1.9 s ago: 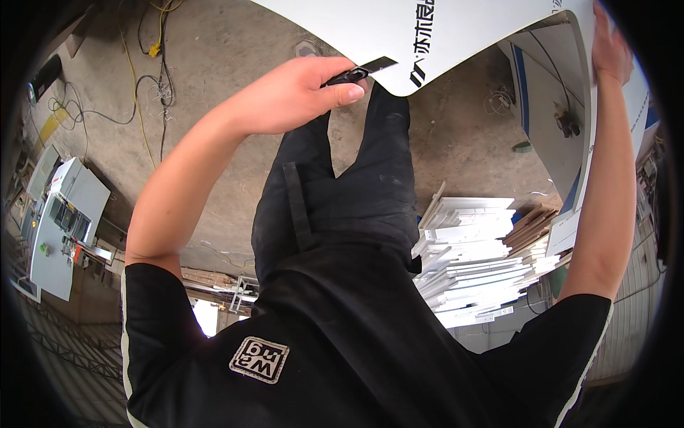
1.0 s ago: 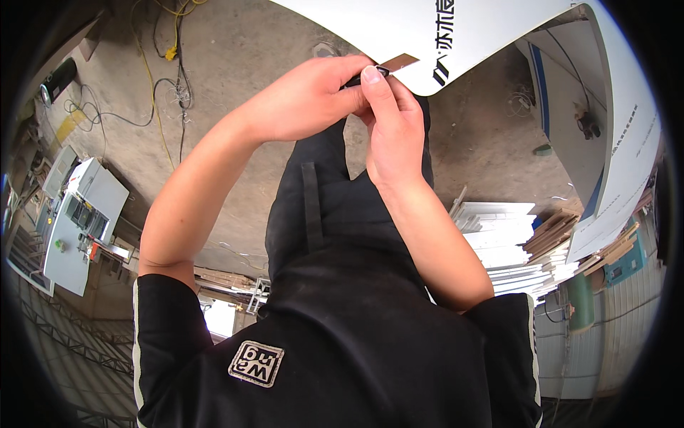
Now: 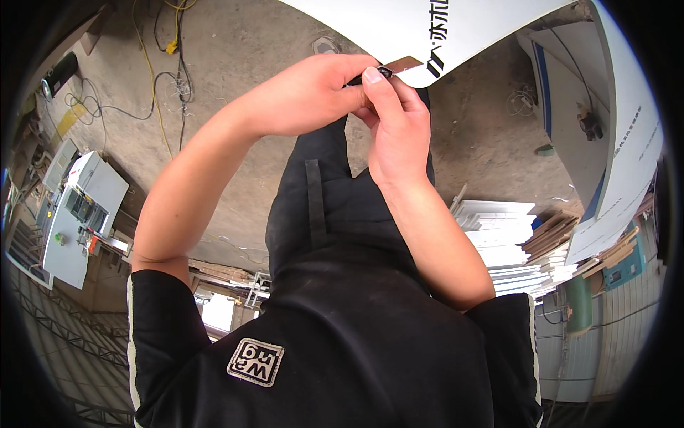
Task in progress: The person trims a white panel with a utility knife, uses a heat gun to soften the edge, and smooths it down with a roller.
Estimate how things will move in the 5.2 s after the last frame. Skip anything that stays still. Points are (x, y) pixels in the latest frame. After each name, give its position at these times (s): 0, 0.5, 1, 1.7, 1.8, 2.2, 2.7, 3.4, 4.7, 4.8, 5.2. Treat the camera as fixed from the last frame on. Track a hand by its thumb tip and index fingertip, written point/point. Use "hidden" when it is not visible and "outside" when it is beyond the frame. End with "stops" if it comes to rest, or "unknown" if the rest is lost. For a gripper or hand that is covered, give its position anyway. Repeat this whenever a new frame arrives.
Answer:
black utility knife: (383, 72) (382, 74) (385, 74) (385, 73) (384, 74) (390, 81) (376, 85) (387, 75) (387, 76) (393, 81) (384, 77)
left hand: (375, 89)/(382, 92) (379, 92)/(382, 94) (382, 89)/(384, 97) (379, 93)/(376, 99) (380, 93)/(377, 99) (390, 100)/(392, 104) (367, 106)/(387, 95) (377, 88)/(384, 92) (385, 93)/(391, 99) (388, 98)/(393, 103) (383, 92)/(390, 97)
right hand: (376, 72)/(361, 75) (374, 75)/(359, 79) (375, 76)/(359, 79) (375, 74)/(358, 78) (375, 73)/(357, 78) (378, 80)/(365, 83) (366, 95)/(361, 93) (378, 78)/(363, 78) (377, 81)/(365, 83) (381, 86)/(370, 87) (376, 80)/(364, 81)

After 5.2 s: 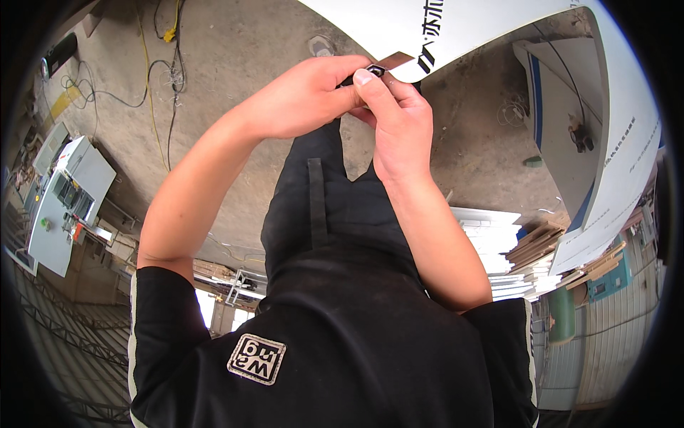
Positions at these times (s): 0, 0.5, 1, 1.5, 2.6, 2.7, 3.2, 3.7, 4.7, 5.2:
black utility knife: (375, 71) (377, 69) (380, 71) (380, 71) (379, 82) (380, 83) (386, 81) (382, 79) (394, 84) (437, 96)
left hand: (373, 85)/(380, 92) (372, 82)/(380, 89) (369, 88)/(374, 96) (375, 88)/(381, 91) (384, 102)/(395, 79) (383, 102)/(396, 78) (385, 100)/(393, 94) (380, 96)/(394, 88) (399, 105)/(403, 107) (437, 117)/(440, 106)
right hand: (367, 73)/(354, 74) (369, 71)/(355, 74) (369, 73)/(357, 78) (370, 71)/(355, 74) (369, 92)/(386, 112) (368, 91)/(385, 112) (374, 87)/(390, 113) (370, 86)/(382, 109) (382, 96)/(385, 103) (415, 98)/(406, 92)

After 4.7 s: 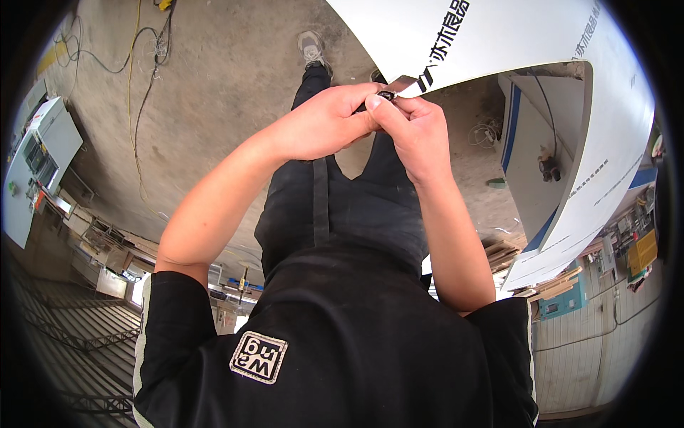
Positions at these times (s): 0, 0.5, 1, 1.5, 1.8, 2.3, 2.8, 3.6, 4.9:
black utility knife: (386, 95) (424, 114) (390, 141) (348, 185) (305, 213) (350, 256) (469, 223) (374, 167) (395, 101)
left hand: (389, 116)/(391, 118) (421, 133)/(424, 123) (406, 156)/(395, 158) (370, 199)/(370, 187) (327, 225)/(326, 210) (369, 284)/(370, 253) (489, 256)/(481, 229) (387, 178)/(400, 173) (397, 119)/(401, 96)
right hand: (372, 104)/(372, 111) (404, 112)/(395, 104) (438, 108)/(416, 116) (477, 113)/(481, 88) (446, 148)/(450, 147) (366, 257)/(354, 233) (488, 206)/(487, 205) (443, 150)/(443, 141) (381, 110)/(379, 98)

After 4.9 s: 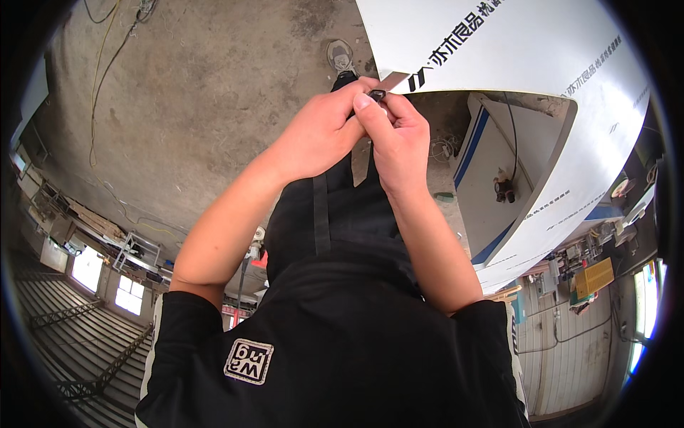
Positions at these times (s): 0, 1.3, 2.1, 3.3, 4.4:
black utility knife: (376, 95) (377, 97) (381, 97) (431, 118) (385, 101)
left hand: (375, 114)/(382, 93) (370, 111)/(383, 90) (378, 109)/(389, 102) (424, 137)/(426, 125) (385, 115)/(394, 99)
right hand: (361, 101)/(360, 89) (361, 102)/(358, 95) (365, 104)/(365, 110) (411, 112)/(407, 103) (378, 116)/(376, 103)

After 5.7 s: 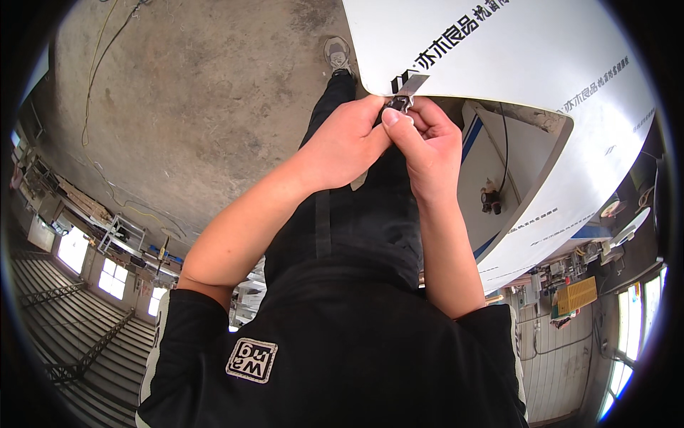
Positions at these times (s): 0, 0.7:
black utility knife: (401, 102) (425, 102)
left hand: (400, 119)/(398, 129) (429, 117)/(425, 130)
right hand: (389, 116)/(388, 101) (416, 113)/(415, 105)

